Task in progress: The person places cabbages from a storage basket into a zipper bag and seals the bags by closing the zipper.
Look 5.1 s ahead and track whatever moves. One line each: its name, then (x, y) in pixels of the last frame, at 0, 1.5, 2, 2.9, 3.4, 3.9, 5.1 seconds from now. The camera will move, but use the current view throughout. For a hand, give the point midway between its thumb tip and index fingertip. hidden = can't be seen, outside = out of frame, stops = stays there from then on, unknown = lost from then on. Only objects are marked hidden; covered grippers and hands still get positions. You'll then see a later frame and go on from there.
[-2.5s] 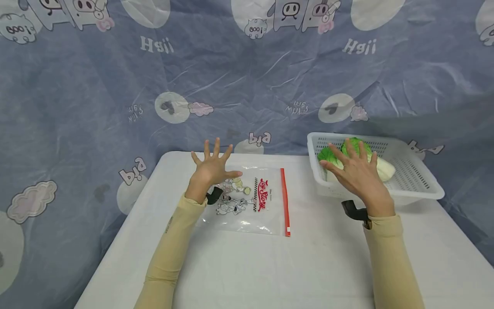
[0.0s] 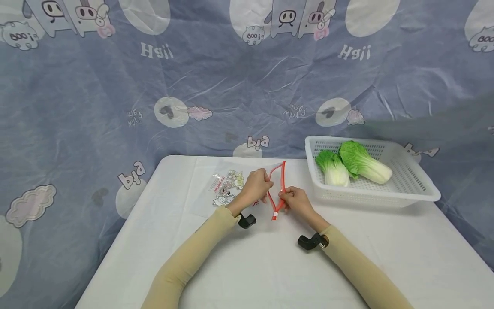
smaller napa cabbage: (333, 169) (333, 169) (333, 169) (333, 169) (330, 167) (327, 163) (302, 155)
left hand: (276, 184) (245, 174) (257, 178) (258, 180) (259, 181) (259, 179) (260, 176)
right hand: (285, 196) (275, 200) (281, 191) (344, 167) (343, 172) (338, 169) (307, 157)

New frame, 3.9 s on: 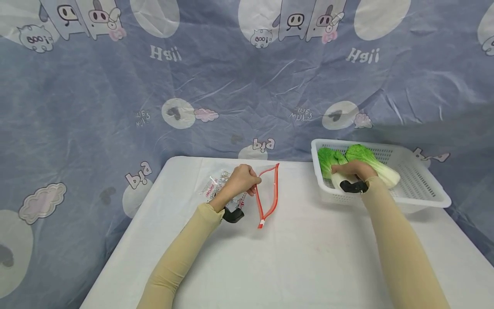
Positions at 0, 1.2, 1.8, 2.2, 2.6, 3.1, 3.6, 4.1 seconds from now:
clear zipper bag with red seal: (237, 193) (238, 192) (240, 193) (242, 194) (240, 200) (244, 200) (242, 196) (246, 200)
smaller napa cabbage: (334, 167) (309, 158) (271, 189) (268, 196) (266, 199) (264, 197) (258, 202) (265, 202)
left hand: (264, 182) (265, 179) (264, 176) (265, 174) (273, 187) (277, 186) (272, 174) (273, 177)
right hand: (344, 173) (313, 161) (278, 195) (274, 199) (273, 199) (275, 194) (264, 199) (274, 206)

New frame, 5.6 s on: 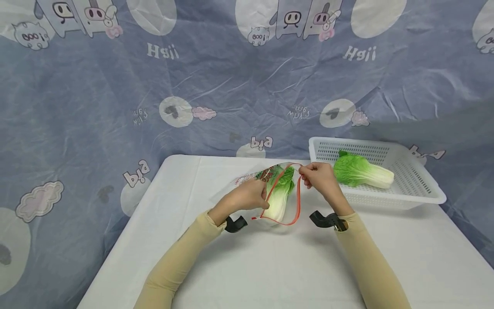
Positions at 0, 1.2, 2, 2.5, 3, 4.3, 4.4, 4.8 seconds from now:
clear zipper bag with red seal: (261, 191) (261, 167) (256, 166) (253, 179) (250, 180) (256, 188) stops
smaller napa cabbage: (278, 194) (258, 172) (247, 173) (249, 184) (246, 184) (253, 193) stops
left hand: (270, 204) (246, 150) (235, 144) (241, 158) (247, 156) (279, 175) stops
right hand: (305, 172) (301, 153) (296, 146) (289, 151) (278, 155) (378, 175) (379, 175) (377, 169)

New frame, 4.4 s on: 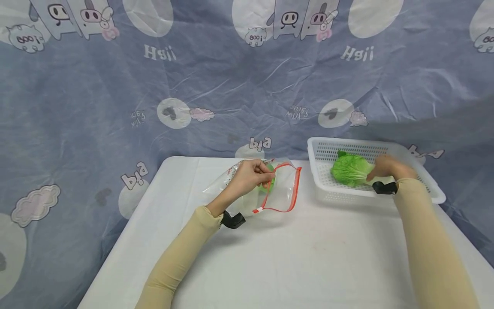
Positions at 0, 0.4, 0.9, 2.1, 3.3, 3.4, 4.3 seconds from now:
clear zipper bag with red seal: (255, 189) (255, 189) (254, 189) (254, 188) (249, 191) (249, 192) (245, 191)
larger napa cabbage: (360, 171) (360, 170) (358, 172) (352, 145) (279, 191) (278, 193) (274, 190)
right hand: (378, 175) (376, 169) (372, 175) (359, 151) (282, 194) (280, 196) (282, 189)

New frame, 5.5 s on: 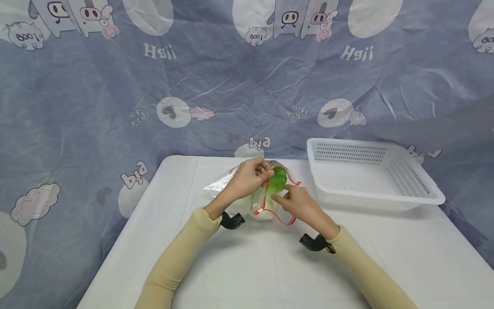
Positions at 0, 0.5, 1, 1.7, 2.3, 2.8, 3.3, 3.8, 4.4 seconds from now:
clear zipper bag with red seal: (253, 192) (256, 191) (259, 187) (269, 185) (271, 183) (256, 180) (261, 191) (257, 188) (248, 178)
smaller napa cabbage: (244, 202) (244, 202) (249, 180) (254, 197) (255, 196) (238, 191) (246, 205) (240, 199) (234, 188)
larger napa cabbage: (271, 191) (269, 193) (275, 186) (281, 184) (283, 183) (264, 181) (270, 193) (267, 192) (259, 180)
left hand: (278, 174) (277, 174) (274, 206) (277, 192) (257, 157) (258, 147) (281, 165) (268, 156) (238, 136)
right hand: (282, 196) (302, 184) (304, 177) (313, 170) (322, 163) (308, 165) (288, 167) (280, 171) (295, 177)

